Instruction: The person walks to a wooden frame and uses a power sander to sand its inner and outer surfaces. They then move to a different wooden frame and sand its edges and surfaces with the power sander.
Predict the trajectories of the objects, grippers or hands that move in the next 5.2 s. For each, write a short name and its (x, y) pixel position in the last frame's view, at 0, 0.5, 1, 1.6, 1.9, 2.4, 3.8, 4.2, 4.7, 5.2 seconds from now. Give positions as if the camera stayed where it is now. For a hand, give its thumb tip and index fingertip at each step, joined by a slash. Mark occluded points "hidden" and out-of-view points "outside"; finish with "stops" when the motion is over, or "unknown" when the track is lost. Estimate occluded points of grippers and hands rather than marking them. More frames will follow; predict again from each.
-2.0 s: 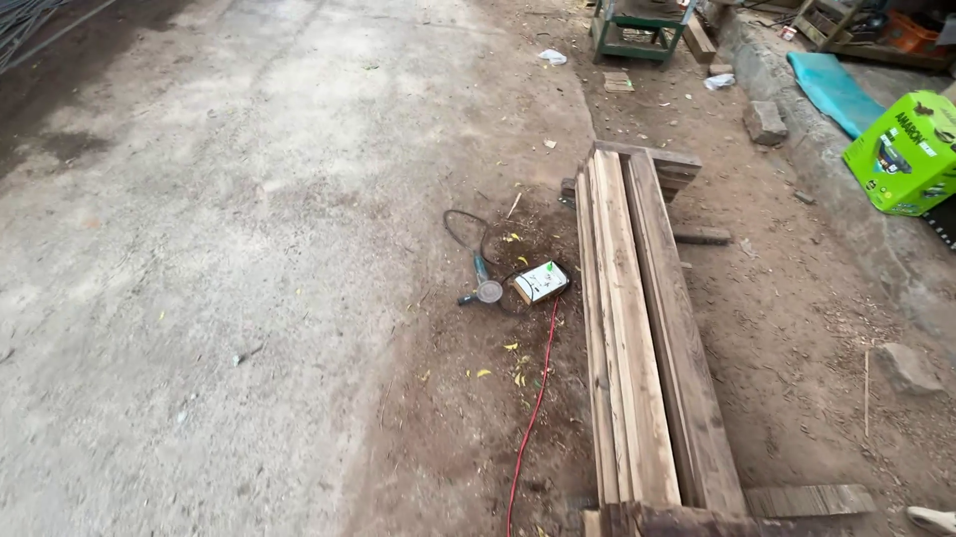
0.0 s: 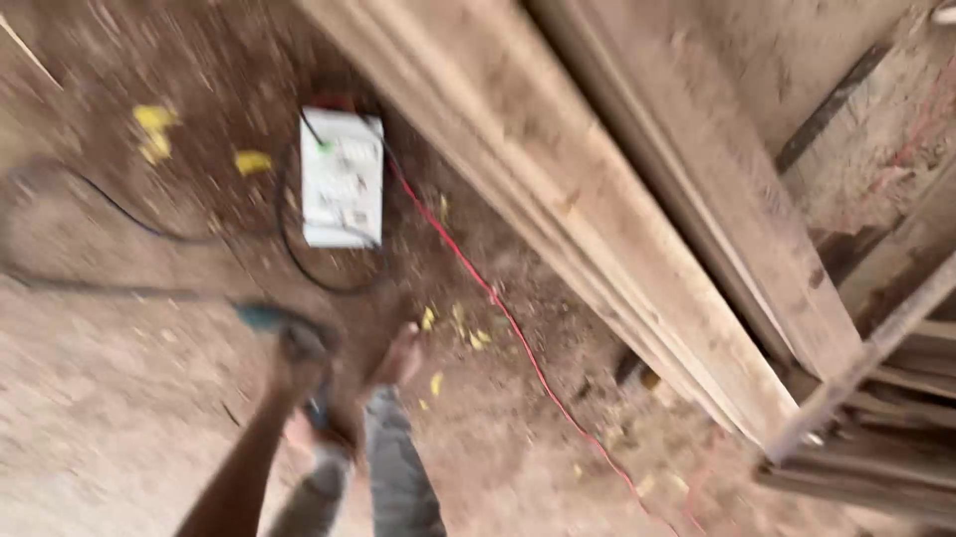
teal power sander with orange disc: (294, 340) outside outside hidden hidden outside outside hidden outside outside
left hand: (325, 361)/(323, 343) (510, 447)/(491, 465) outside outside outside outside outside outside outside outside

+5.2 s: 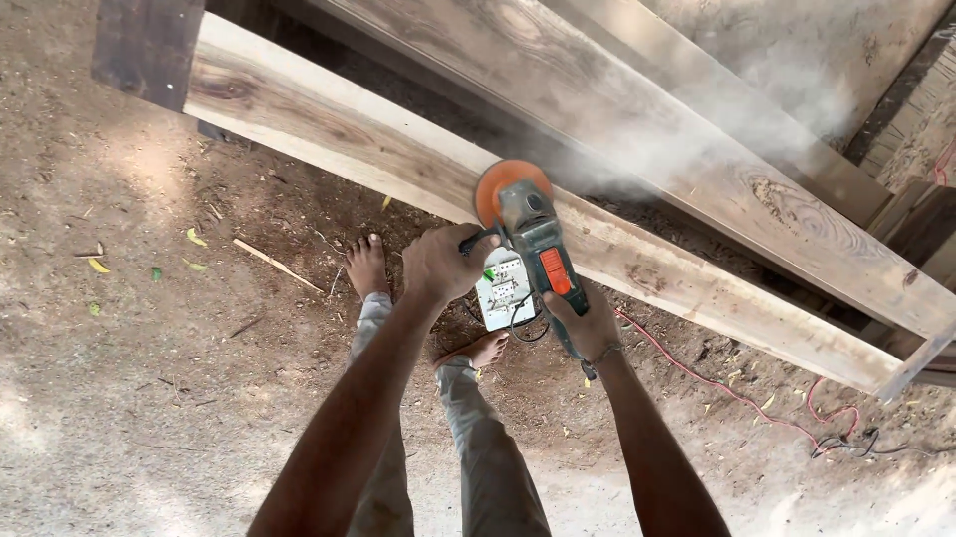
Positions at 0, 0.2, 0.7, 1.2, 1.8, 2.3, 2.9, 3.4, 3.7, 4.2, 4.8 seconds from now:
teal power sander with orange disc: (538, 243) (574, 264) (364, 173) (270, 179) (262, 127) (265, 104) (249, 151) (332, 193) (401, 223) (242, 170) (385, 229)
left hand: (495, 239)/(485, 241) (536, 255)/(524, 258) (311, 192)/(312, 192) (212, 199)/(217, 199) (203, 159)/(210, 159) (203, 137)/(216, 144) (195, 182)/(204, 183) (276, 216)/(280, 216) (341, 243)/(343, 242) (191, 194)/(198, 197) (334, 243)/(331, 241)
right hand: (545, 299)/(555, 291) (573, 320)/(581, 313) (402, 238)/(424, 212) (310, 232)/(344, 193) (311, 192)/(341, 164) (318, 178)/(354, 150) (297, 209)/(329, 174) (371, 250)/(398, 220) (431, 282)/(451, 259) (286, 232)/(321, 190) (414, 288)/(435, 263)

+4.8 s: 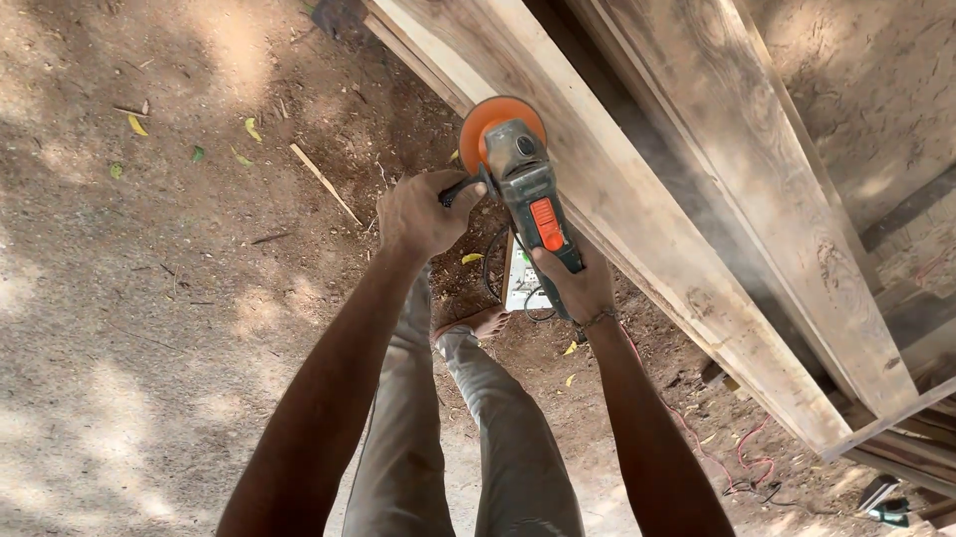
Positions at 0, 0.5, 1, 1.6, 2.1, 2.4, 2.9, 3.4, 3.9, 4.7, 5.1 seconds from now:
teal power sander with orange disc: (527, 189) (589, 255) (628, 302) (564, 237) (446, 61) (516, 130) (595, 225) (647, 290) (683, 345) (552, 158) (642, 242)
left hand: (483, 189)/(469, 185) (554, 251)/(539, 245) (603, 297)/(587, 288) (527, 232)/(513, 225) (390, 57)/(378, 67) (464, 126)/(453, 125) (560, 221)/(542, 214) (621, 285)/(603, 276) (668, 334)/(651, 328) (508, 159)/(487, 155) (603, 234)/(586, 229)
right hand: (536, 255)/(549, 237) (587, 311)/(594, 302) (616, 352)/(620, 342) (563, 294)/(571, 272) (472, 147)/(497, 105) (534, 207)/(554, 172) (602, 292)/(616, 259) (644, 348)/(659, 317) (669, 391)/(678, 368) (577, 239)/(590, 207) (646, 304)/(663, 274)

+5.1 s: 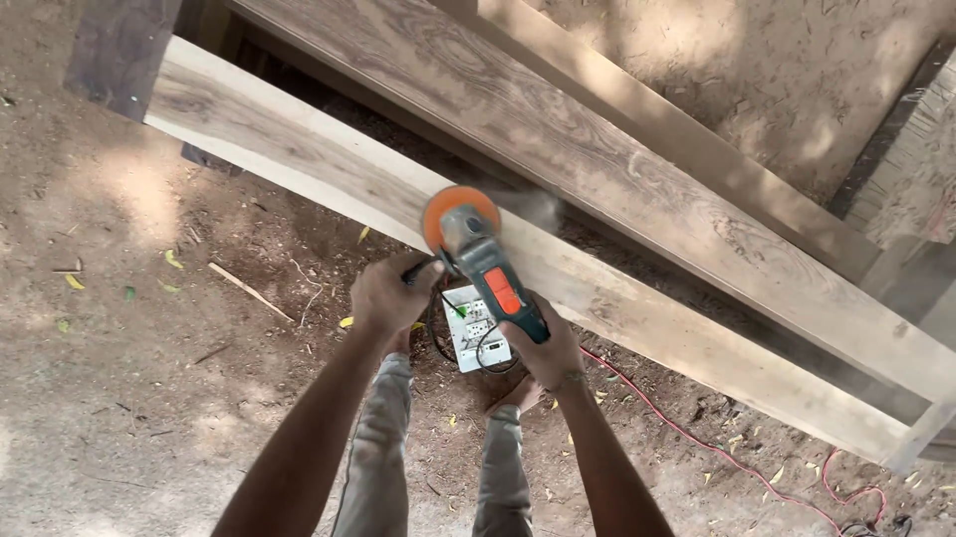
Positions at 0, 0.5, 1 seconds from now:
teal power sander with orange disc: (482, 263) (628, 339) (596, 334)
left hand: (438, 265)/(431, 266) (598, 336)/(584, 333) (567, 333)/(552, 330)
right hand: (498, 324)/(519, 289) (635, 399)/(649, 369) (595, 389)/(610, 366)

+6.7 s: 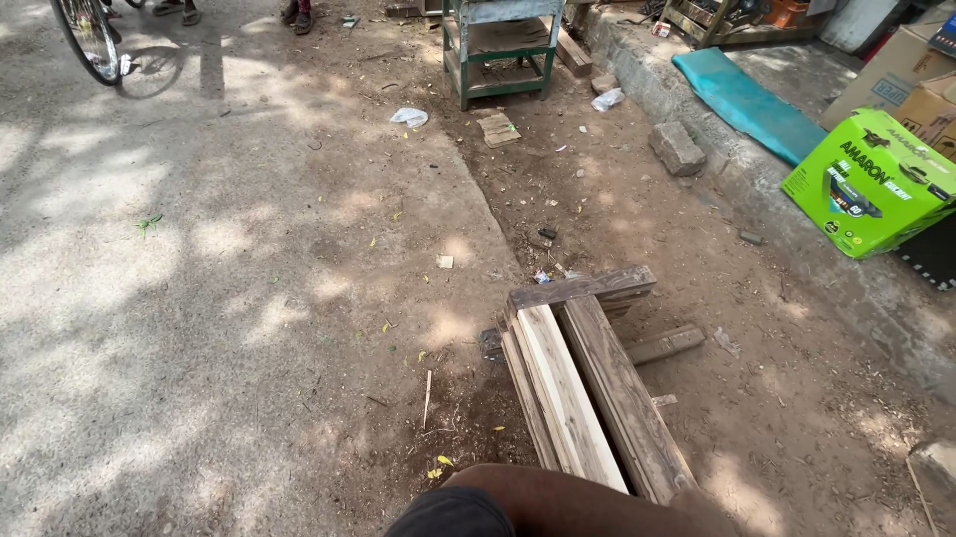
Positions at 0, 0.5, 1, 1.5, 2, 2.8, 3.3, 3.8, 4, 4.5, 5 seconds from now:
teal power sander with orange disc: hidden hidden outside outside outside outside (600, 533) (579, 488) (576, 479) (572, 442) (597, 509)

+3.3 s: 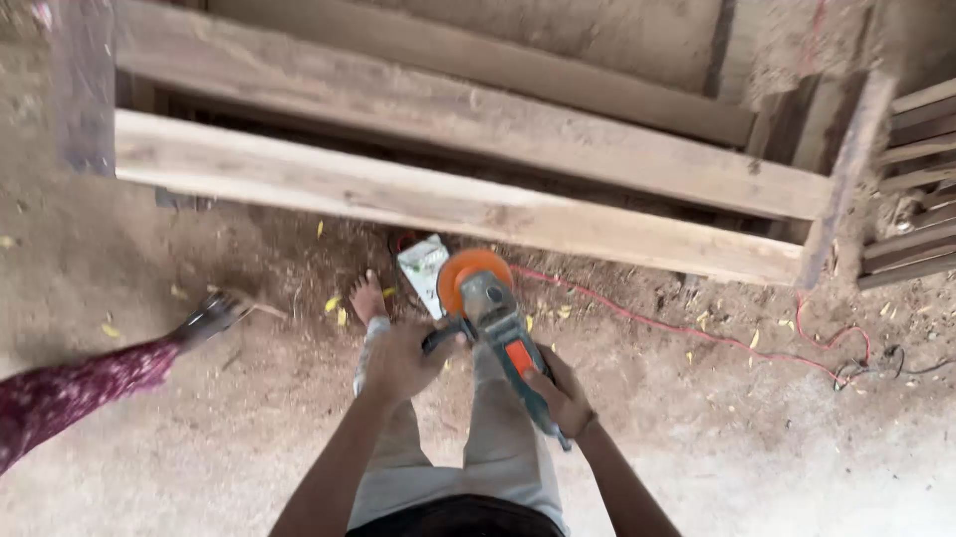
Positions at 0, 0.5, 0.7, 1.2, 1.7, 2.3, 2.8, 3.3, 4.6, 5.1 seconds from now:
teal power sander with orange disc: (499, 327) (435, 251) (423, 235) (380, 209) (462, 226) (409, 215) (474, 214) (570, 238) (440, 251) (546, 278)
left hand: (464, 343)/(436, 355) (405, 258)/(388, 276) (393, 244)/(379, 261) (350, 221)/(346, 235) (434, 235)/(430, 240) (376, 225)/(372, 231) (446, 220)/(440, 225) (544, 233)/(537, 238) (405, 246)/(398, 241) (513, 276)/(508, 282)
right hand: (529, 377)/(519, 353) (456, 282)/(458, 264) (445, 265)/(456, 246) (398, 234)/(412, 214) (478, 254)/(488, 235) (428, 241)/(440, 223) (496, 240)/(499, 227) (585, 267)/(589, 256) (465, 281)/(470, 264) (559, 310)/(562, 295)

